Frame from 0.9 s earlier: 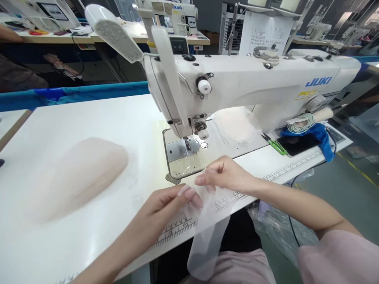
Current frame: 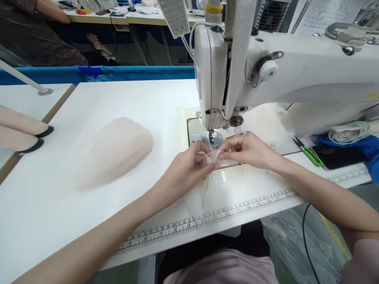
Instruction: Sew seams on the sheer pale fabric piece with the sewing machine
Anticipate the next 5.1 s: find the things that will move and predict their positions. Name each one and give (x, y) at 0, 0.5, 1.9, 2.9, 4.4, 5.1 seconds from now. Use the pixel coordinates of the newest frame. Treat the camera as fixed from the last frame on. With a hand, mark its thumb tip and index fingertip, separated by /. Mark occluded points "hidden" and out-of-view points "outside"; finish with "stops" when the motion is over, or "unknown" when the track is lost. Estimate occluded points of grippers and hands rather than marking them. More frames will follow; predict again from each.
sheer pale fabric piece: (204, 177) (210, 173) (212, 179) (213, 179) (220, 172) (220, 172)
left hand: (218, 162)/(210, 158) (208, 162)/(207, 165) (213, 163)/(212, 164) (215, 165)/(214, 163) (213, 171)/(218, 168) (217, 171)/(218, 162)
right hand: (219, 158)/(220, 159) (221, 161)/(216, 156) (222, 165)/(216, 162) (226, 165)/(215, 162) (217, 155)/(215, 157) (214, 153)/(207, 141)

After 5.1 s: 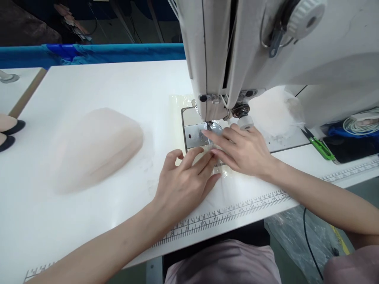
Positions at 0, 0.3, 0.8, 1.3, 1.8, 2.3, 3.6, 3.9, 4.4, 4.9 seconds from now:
sheer pale fabric piece: (220, 170) (219, 166) (218, 158) (216, 157) (217, 156) (216, 160) (217, 159) (215, 156) (214, 152) (214, 143)
left hand: (218, 169)/(218, 158) (215, 164)/(216, 150) (216, 161)/(216, 144) (215, 159)/(216, 143) (214, 157)/(216, 142) (213, 178)/(211, 169) (212, 168)/(221, 163) (208, 170)/(220, 159) (209, 164)/(219, 153) (206, 149)/(216, 140)
right hand: (214, 149)/(205, 134) (219, 151)/(217, 142) (220, 144)/(220, 135) (221, 142)/(220, 134) (222, 140)/(220, 132) (232, 172)/(230, 173) (227, 163)/(229, 166) (230, 161)/(227, 167) (228, 157)/(224, 160) (223, 143)/(219, 146)

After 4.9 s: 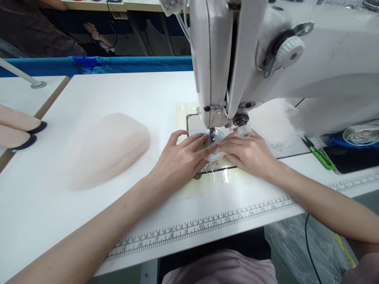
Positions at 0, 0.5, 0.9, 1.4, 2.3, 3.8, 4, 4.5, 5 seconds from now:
left hand: (208, 154)/(218, 146) (211, 145)/(213, 155) (208, 168)/(221, 159) (207, 159)/(217, 150) (207, 157)/(216, 148) (206, 152)/(201, 149) (205, 153)/(209, 149) (214, 164)/(217, 149) (215, 165)/(218, 150)
right hand: (224, 149)/(220, 151) (221, 145)/(218, 147) (224, 158)/(220, 160) (222, 149)/(219, 154) (221, 154)/(219, 150) (230, 144)/(219, 141) (226, 154)/(212, 156) (222, 151)/(221, 145) (220, 152)/(217, 139)

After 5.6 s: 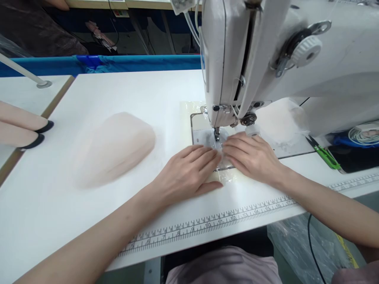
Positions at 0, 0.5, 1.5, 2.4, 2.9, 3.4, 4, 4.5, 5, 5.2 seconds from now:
sheer pale fabric piece: (220, 154) (221, 156) (219, 151) (218, 147) (218, 146) (217, 143) (218, 142) (215, 165) (223, 170) (220, 179)
left hand: (223, 180)/(223, 159) (217, 169)/(224, 153) (210, 165)/(220, 154) (218, 162)/(218, 144) (219, 166)/(218, 148) (219, 157)/(218, 141) (212, 148)/(209, 134) (217, 169)/(209, 159) (219, 161)/(221, 155) (215, 157)/(216, 153)
right hand: (229, 154)/(223, 152) (231, 158)/(225, 161) (230, 156)/(222, 157) (226, 149)/(221, 146) (232, 149)/(222, 148) (231, 145)/(220, 142) (237, 143)/(224, 143) (237, 174)/(223, 186) (229, 167)/(214, 158) (227, 165)/(226, 169)

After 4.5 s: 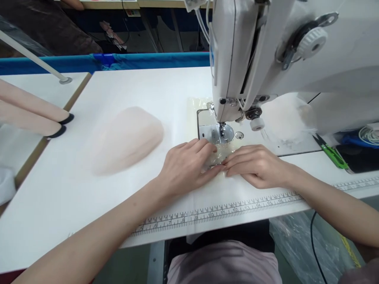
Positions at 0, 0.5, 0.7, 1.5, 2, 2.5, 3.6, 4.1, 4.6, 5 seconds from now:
sheer pale fabric piece: (219, 158) (227, 163) (224, 171) (228, 176) (229, 174) (229, 175) (227, 177) (232, 193) (230, 166) (232, 159)
left hand: (221, 162)/(214, 152) (223, 153)/(225, 148) (220, 149)/(221, 145) (225, 163)/(221, 159) (221, 158)/(226, 156) (219, 157)/(225, 153) (222, 159)/(223, 161) (232, 177)/(229, 186) (221, 158)/(219, 149) (225, 164)/(229, 155)
right hand: (240, 167)/(227, 178) (233, 161)/(218, 152) (231, 158)/(230, 162) (231, 159)/(231, 162) (235, 158)/(229, 154) (233, 160)/(229, 154) (235, 161)/(229, 161) (243, 176)/(242, 184) (230, 146)/(228, 150) (240, 136)/(239, 135)

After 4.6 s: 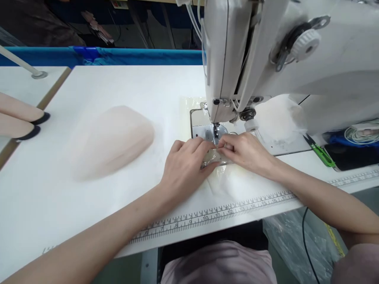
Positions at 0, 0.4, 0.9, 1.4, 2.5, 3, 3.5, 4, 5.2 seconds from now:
sheer pale fabric piece: (224, 167) (226, 160) (223, 159) (222, 154) (223, 155) (224, 145) (221, 151) (220, 150) (218, 144)
left hand: (215, 160)/(213, 150) (219, 166)/(223, 156) (220, 161)/(221, 145) (222, 157)/(220, 142) (220, 160)/(223, 147) (216, 140)/(221, 147) (216, 152)/(223, 152) (216, 164)/(223, 150) (215, 156)/(220, 144)
right hand: (224, 147)/(222, 152) (234, 136)/(233, 136) (225, 146)/(222, 139) (224, 143)/(222, 135) (229, 167)/(229, 158) (228, 149)/(227, 142) (230, 148)/(227, 152) (232, 151)/(226, 153) (223, 149)/(220, 143)

